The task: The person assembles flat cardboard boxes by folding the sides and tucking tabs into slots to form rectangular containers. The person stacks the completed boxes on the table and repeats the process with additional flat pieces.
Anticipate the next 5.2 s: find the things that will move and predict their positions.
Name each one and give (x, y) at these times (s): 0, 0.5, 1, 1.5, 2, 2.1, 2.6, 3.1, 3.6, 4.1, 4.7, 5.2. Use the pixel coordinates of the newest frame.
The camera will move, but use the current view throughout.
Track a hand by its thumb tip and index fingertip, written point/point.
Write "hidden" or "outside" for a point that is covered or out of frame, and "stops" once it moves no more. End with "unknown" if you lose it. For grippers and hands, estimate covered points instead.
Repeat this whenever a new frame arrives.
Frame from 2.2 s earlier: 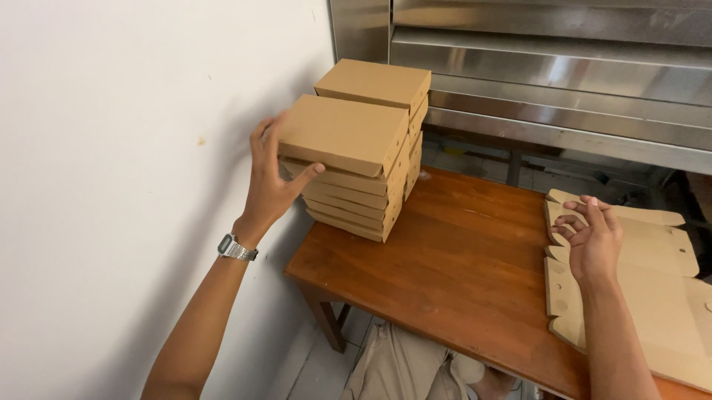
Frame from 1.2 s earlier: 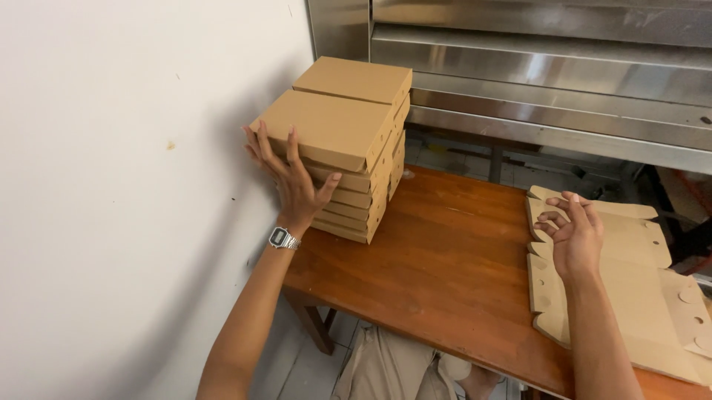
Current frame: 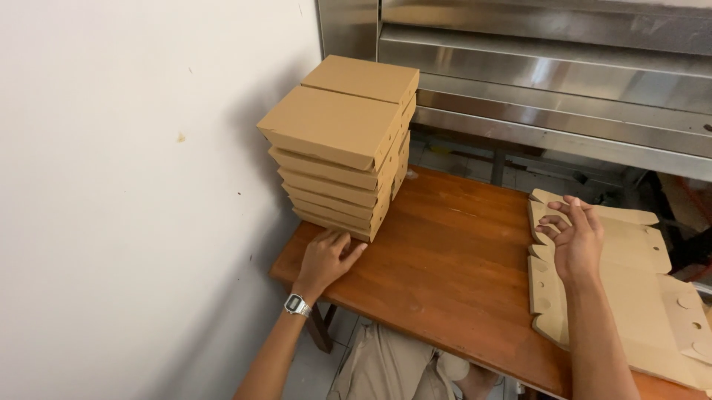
foldable brown cardboard box blank: (617, 287) (617, 287) (617, 287) (601, 272) (602, 273) (602, 272) (648, 223) (526, 316) (483, 265) (489, 266) stops
left hand: (363, 246)/(345, 250) (458, 251)/(448, 248) (475, 238)/(458, 245) (469, 238)/(456, 243) (468, 240)/(457, 243) (466, 241)/(456, 245) (475, 237)/(457, 248) (459, 213)/(495, 239) (456, 200)/(444, 176) (441, 186)/(442, 184) (440, 196)/(442, 191) (449, 191)/(447, 182)
right hand: (575, 200)/(565, 201) (527, 264)/(541, 253) (530, 292)/(559, 275) (521, 281)/(548, 271) (536, 276)/(548, 276) (556, 275)/(560, 278) (688, 223)/(682, 230) (627, 344)/(618, 329) (561, 233)/(574, 207) (575, 226)/(569, 227) (581, 221)/(574, 219) (578, 226)/(575, 221)

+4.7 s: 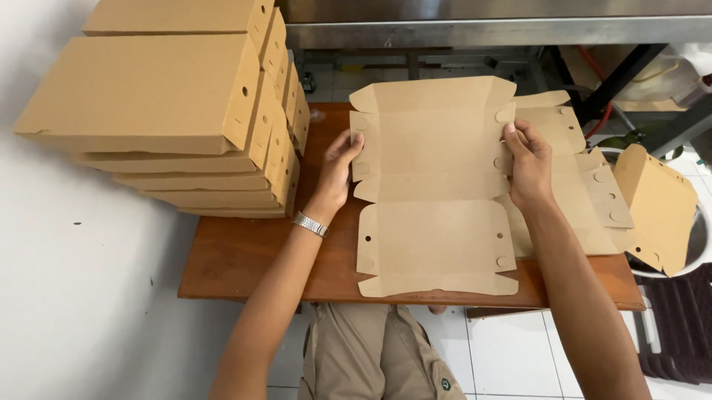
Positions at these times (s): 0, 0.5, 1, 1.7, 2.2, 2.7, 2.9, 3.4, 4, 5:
foldable brown cardboard box blank: (434, 189) (430, 192) (429, 198) (431, 203) (421, 207) (423, 209) (421, 211) (432, 210) (430, 207) (414, 184)
left hand: (361, 137)/(362, 129) (368, 132)/(364, 119) (370, 145)/(351, 118) (366, 131)/(364, 117) (391, 149)/(385, 136) (475, 136)/(464, 138) (468, 143)/(457, 142) (479, 142)/(472, 142) (473, 142)/(469, 137) (473, 140)/(471, 136)
right hand: (512, 126)/(504, 125) (509, 131)/(505, 127) (493, 137)/(502, 115) (500, 133)/(499, 115) (488, 140)/(496, 112) (473, 145)/(483, 114) (482, 137)/(481, 132) (491, 138)/(485, 139) (487, 141)/(483, 145) (485, 142)/(484, 150)

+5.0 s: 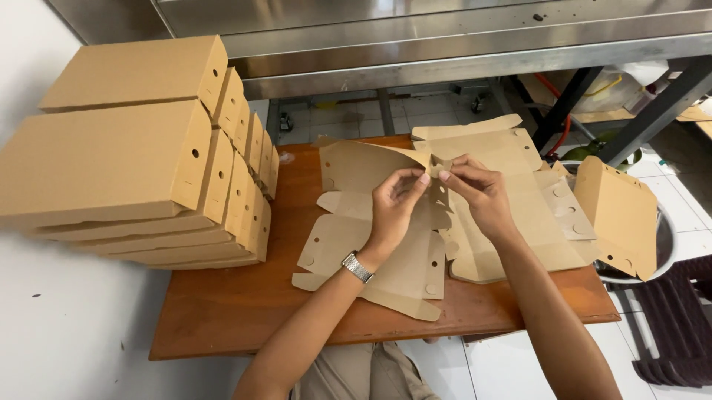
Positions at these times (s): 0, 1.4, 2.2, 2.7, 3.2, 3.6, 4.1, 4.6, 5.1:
foldable brown cardboard box blank: (376, 222) (355, 226) (347, 228) (360, 232) (421, 210) (406, 226) (403, 199) (383, 215) (367, 211)
left hand: (425, 175)/(425, 171) (430, 186)/(421, 169) (423, 183)/(420, 173) (445, 213)/(445, 192) (459, 289)/(483, 287) (443, 231)/(448, 204) (444, 167)/(456, 158) (492, 248)/(460, 236) (440, 239)/(438, 229)
right hand: (437, 176)/(438, 184) (429, 183)/(431, 181) (423, 185)/(425, 183) (449, 178)/(441, 163) (496, 165)/(499, 146) (476, 179)/(476, 173) (485, 189)/(488, 191) (465, 229)/(469, 236) (455, 215)/(448, 240)

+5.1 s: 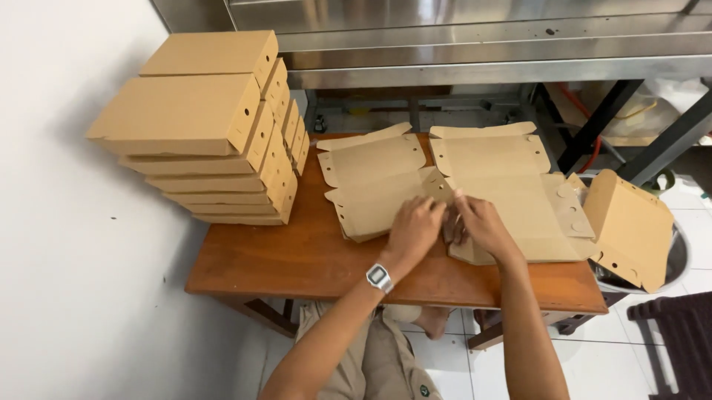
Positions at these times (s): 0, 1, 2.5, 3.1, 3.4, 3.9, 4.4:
foldable brown cardboard box blank: (380, 187) (381, 215) (428, 222) (416, 220) (415, 220) (406, 223) (397, 212)
left hand: (443, 216)/(442, 209) (422, 267)/(420, 268) (494, 253)/(490, 246) (488, 254)/(487, 232) (491, 255)/(488, 233) (483, 249)/(483, 229) (472, 241)/(469, 238)
right hand: (457, 195)/(450, 220) (434, 259)/(436, 260) (508, 249)/(505, 251) (501, 254)/(499, 252) (499, 254)/(496, 251) (483, 255)/(482, 250) (466, 250)/(476, 217)

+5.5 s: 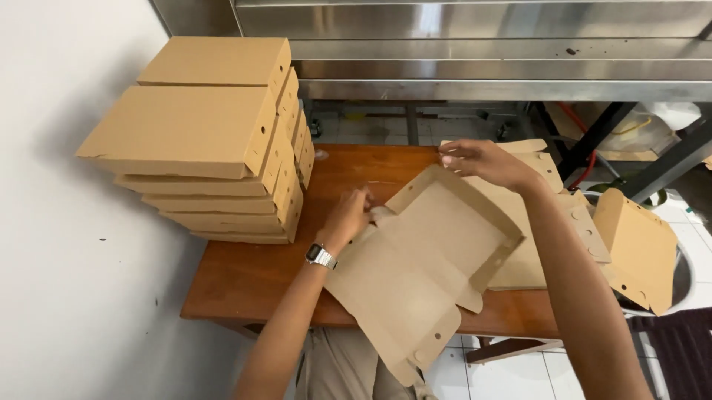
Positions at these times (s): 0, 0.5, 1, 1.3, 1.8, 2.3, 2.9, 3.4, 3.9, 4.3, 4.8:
foldable brown cardboard box blank: (421, 261) (417, 269) (414, 265) (418, 260) (420, 256) (428, 230) (463, 218) (451, 161) (417, 164) (410, 177) (408, 187)
left hand: (380, 219)/(376, 203) (378, 242)/(366, 220) (377, 236)/(382, 227) (381, 228)/(384, 222) (385, 235)/(383, 195) (387, 210)/(388, 208) (424, 196)/(406, 200) (457, 169)/(459, 146) (466, 158)/(461, 141) (464, 169)/(455, 149) (450, 168)/(444, 164)
right hand: (445, 167)/(442, 152) (470, 302)/(478, 303) (457, 287)/(464, 275) (469, 271)/(498, 253) (469, 259)/(485, 235) (481, 238)/(499, 221) (536, 199)/(534, 211) (462, 151)/(470, 128) (466, 153)/(468, 133) (467, 159)/(461, 149) (462, 157)/(455, 159)

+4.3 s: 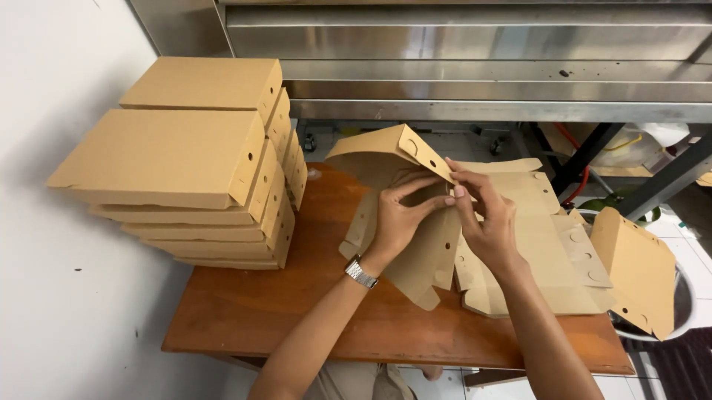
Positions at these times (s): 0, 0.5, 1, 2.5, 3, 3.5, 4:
left hand: (457, 199)/(447, 177) (443, 194)/(436, 190) (448, 202)/(440, 197) (453, 207)/(445, 183) (450, 207)/(445, 180) (442, 197)/(441, 179) (437, 198)/(432, 178)
right hand: (460, 188)/(453, 177) (454, 184)/(447, 186) (457, 183)/(454, 189) (457, 184)/(453, 191) (460, 185)/(455, 190) (453, 185)/(451, 188) (443, 192)/(441, 191)

